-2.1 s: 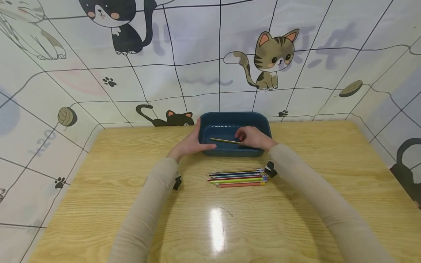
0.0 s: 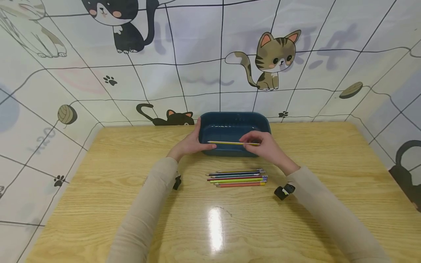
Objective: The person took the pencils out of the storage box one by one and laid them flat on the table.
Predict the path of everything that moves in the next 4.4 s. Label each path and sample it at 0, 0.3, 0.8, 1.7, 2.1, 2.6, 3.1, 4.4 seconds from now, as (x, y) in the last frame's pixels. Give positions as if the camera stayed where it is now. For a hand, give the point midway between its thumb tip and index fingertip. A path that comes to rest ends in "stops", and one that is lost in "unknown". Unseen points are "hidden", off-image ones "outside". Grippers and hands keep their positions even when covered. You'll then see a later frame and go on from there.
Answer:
yellow and black striped pencil: (234, 143) (240, 148) (241, 170) (239, 187) stops
right hand: (244, 144) (251, 149) (251, 171) (252, 187) (251, 188) (252, 187) (264, 178) (272, 177)

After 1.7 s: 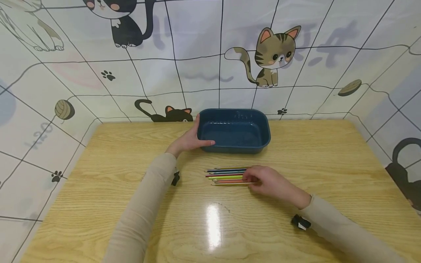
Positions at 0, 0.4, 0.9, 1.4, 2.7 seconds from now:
right hand: (251, 183) (250, 184) (250, 184) (262, 175) (270, 174)

